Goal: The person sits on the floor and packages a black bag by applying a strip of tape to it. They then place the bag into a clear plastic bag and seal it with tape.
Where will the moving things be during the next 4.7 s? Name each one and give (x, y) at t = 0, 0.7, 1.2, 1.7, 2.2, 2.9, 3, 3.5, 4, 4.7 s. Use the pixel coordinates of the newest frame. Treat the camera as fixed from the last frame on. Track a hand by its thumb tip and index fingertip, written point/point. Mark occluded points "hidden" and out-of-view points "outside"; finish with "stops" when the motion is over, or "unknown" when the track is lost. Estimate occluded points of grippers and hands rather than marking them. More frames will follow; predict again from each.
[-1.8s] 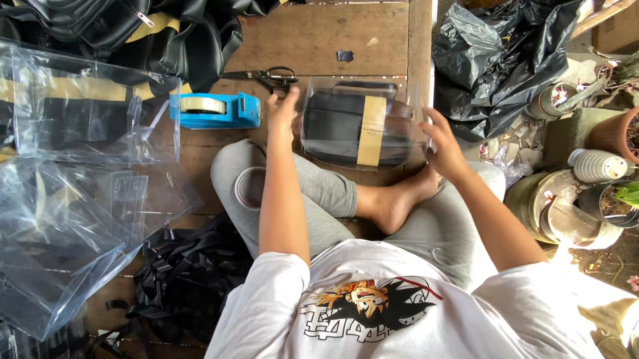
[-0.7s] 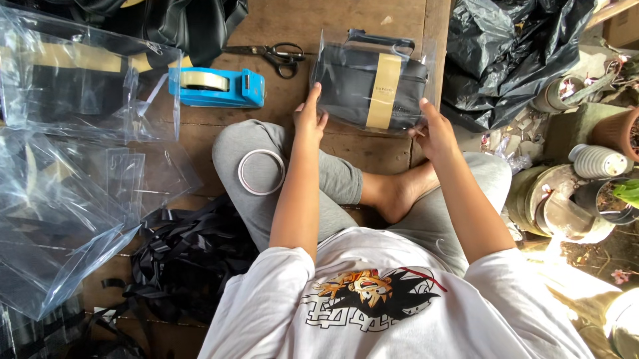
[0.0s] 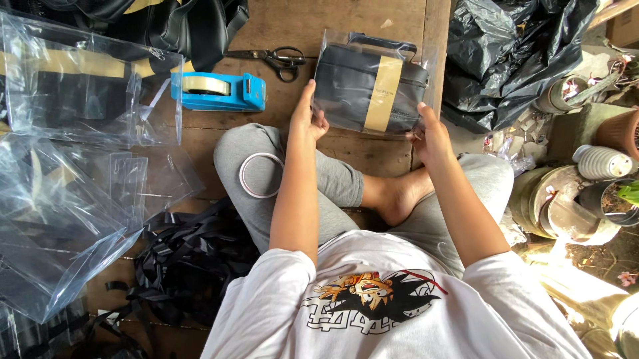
black bag in clear plastic box: (371, 88) (366, 86) (365, 85) (365, 83) (363, 80) (367, 71) (368, 69) (366, 68) (368, 65) (368, 94)
left hand: (315, 80)/(316, 100) (308, 75)/(280, 80) (309, 90)/(289, 97) (305, 97)/(303, 97) (306, 98)/(304, 89) (358, 115)/(353, 85) (352, 117)/(356, 99) (339, 100)/(334, 104) (329, 103)/(331, 106) (319, 107)/(317, 112)
right hand: (418, 104)/(420, 113) (413, 103)/(415, 113) (410, 107)/(412, 115) (402, 109)/(411, 109) (364, 131)/(359, 100) (385, 106)/(383, 99) (387, 105)/(390, 103) (405, 97)/(413, 103) (412, 98)/(418, 102) (425, 106)/(421, 98)

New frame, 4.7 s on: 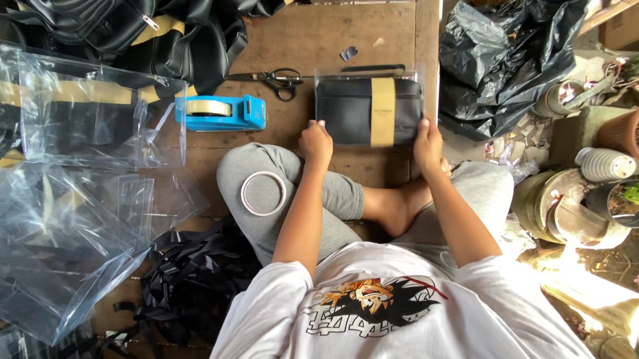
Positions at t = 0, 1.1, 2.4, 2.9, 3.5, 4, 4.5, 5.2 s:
black bag in clear plastic box: (368, 109) (374, 122) (402, 90) (351, 100) (326, 135) (339, 140) (371, 114) (384, 57)
bundle of black straps: (198, 279) (198, 279) (198, 279) (198, 279) (203, 272) (217, 285) (241, 303) (232, 286)
left hand: (321, 124)/(319, 128) (328, 130)/(326, 141) (340, 157)/(352, 158) (252, 253)/(237, 234) (182, 278)/(142, 251) (228, 292)/(203, 279) (279, 327)/(269, 323) (275, 231)/(275, 221)
right hand: (425, 118)/(421, 111) (427, 121)/(428, 120) (371, 160)/(386, 136) (369, 188)/(367, 153) (354, 222)/(348, 170) (363, 218)/(359, 168) (393, 156)/(413, 160) (353, 76)/(384, 90)

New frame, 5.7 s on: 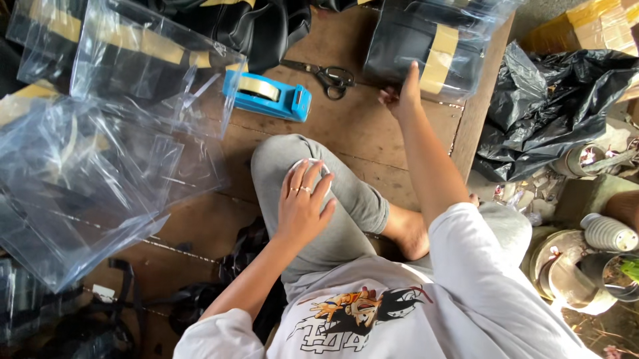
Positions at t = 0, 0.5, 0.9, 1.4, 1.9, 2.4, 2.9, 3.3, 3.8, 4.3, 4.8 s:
black bag in clear plastic box: (424, 55) (423, 52) (423, 52) (423, 50) (440, 48) (440, 43) (442, 41) (445, 39) (443, 37) (432, 42) (432, 42)
thin white tape roll: (310, 179) (308, 180) (311, 175) (318, 181) (318, 181) (318, 181) (318, 181) (318, 181) (318, 181) (318, 181) (292, 200)
left hand: (331, 196)/(331, 177) (328, 191)/(316, 179) (349, 175)/(342, 141) (354, 44)/(352, 61) (375, 57)/(379, 61) (371, 55)/(379, 54) (370, 57)/(378, 54) (368, 54)/(379, 50) (360, 51)/(374, 53) (345, 48)/(352, 49) (283, 44)/(296, 30)
right hand: (416, 63)/(397, 75) (456, 82)/(462, 113) (461, 88)/(467, 116) (465, 90)/(473, 86) (486, 98)/(494, 91) (491, 90)/(498, 85) (489, 89)/(494, 83) (489, 83)/(496, 77) (459, 78)/(454, 91) (390, 144)/(384, 133) (299, 211)/(298, 204)

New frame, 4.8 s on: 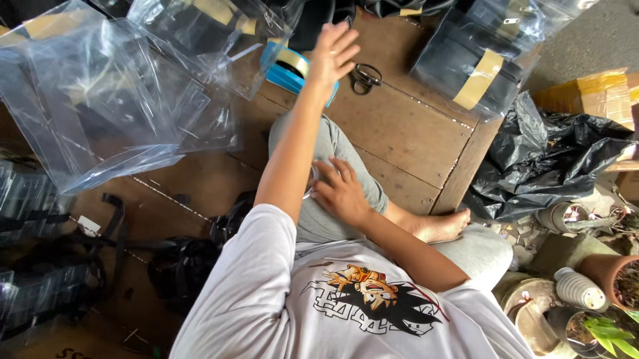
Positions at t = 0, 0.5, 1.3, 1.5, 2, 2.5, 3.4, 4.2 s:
black leather bag with tan paper band: hidden hidden outside outside (497, 143) (404, 154) (397, 200) (403, 220)
left hand: (338, 28)/(347, 23) outside outside (281, 29)/outside (400, 212)/(403, 195) (384, 149)/(370, 115) (382, 170)/(398, 168) (387, 177)/(391, 152)
right hand: (313, 192)/(314, 184) (319, 211)/(314, 190) (454, 212)/(455, 198) (425, 188)/(422, 173) (462, 193)/(473, 189) (432, 187)/(437, 166) (443, 250)/(433, 221) (426, 265)/(446, 219)

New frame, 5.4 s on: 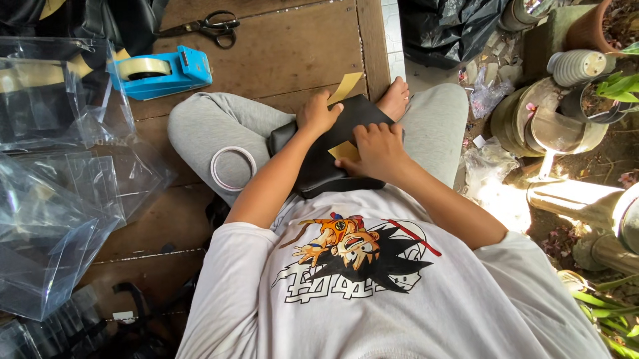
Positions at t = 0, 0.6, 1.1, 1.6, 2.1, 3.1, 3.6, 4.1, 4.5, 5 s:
black leather bag with tan paper band: (337, 148) (334, 146) (333, 145) (336, 144) (332, 143) (333, 143) (328, 140) stops
left hand: (338, 108)/(331, 101) (330, 102)/(322, 106) (330, 101)/(325, 105) (331, 104)/(325, 107) (326, 102)/(323, 110) (329, 92)/(325, 103) (340, 115)/(340, 119) (347, 124)/(343, 129) (347, 126)/(345, 128) (349, 134)/(346, 130)
right hand: (339, 162)/(360, 139) (335, 159)/(343, 127) (329, 164)/(342, 126) (339, 150)/(342, 121) (371, 138)/(368, 137) (368, 123)/(364, 119) (365, 127)/(373, 125) stops

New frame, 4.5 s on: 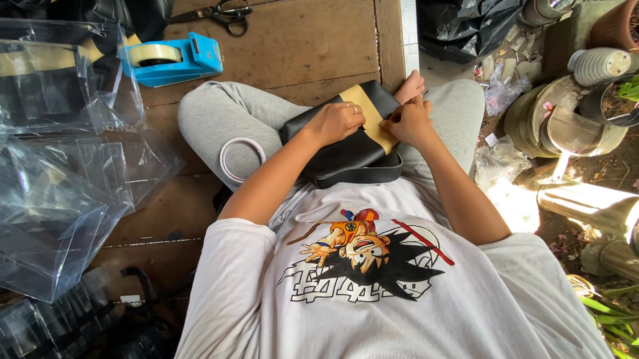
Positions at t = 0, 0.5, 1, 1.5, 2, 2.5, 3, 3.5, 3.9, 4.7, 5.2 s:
black leather bag with tan paper band: (341, 134) (341, 135) (343, 138) (341, 138) (320, 141) (328, 136) (321, 135) (346, 145) (355, 152) (349, 153) (347, 152)
small strip of clear tape: hidden hidden hidden hidden hidden (188, 38) (201, 34) (294, 73) (379, 109) (381, 150) (379, 151)
left hand: (361, 122)/(358, 124) (363, 130)/(360, 126) (366, 139)/(360, 135) (366, 132)/(356, 137) (343, 127)/(344, 124) (301, 144)/(302, 137) (353, 126)/(352, 116) (373, 149)/(358, 116) (377, 155)/(367, 133) (378, 154)/(374, 133) (374, 152)/(373, 126)
right hand: (383, 124)/(391, 122) (379, 126)/(391, 118) (377, 117)/(377, 114) (250, 39)/(246, 47) (171, 47)/(199, 51) (180, 34)/(190, 35) (206, 41)/(201, 31) (260, 42)/(258, 43) (391, 101)/(360, 81) (383, 156)/(404, 95) (383, 155)/(397, 90)

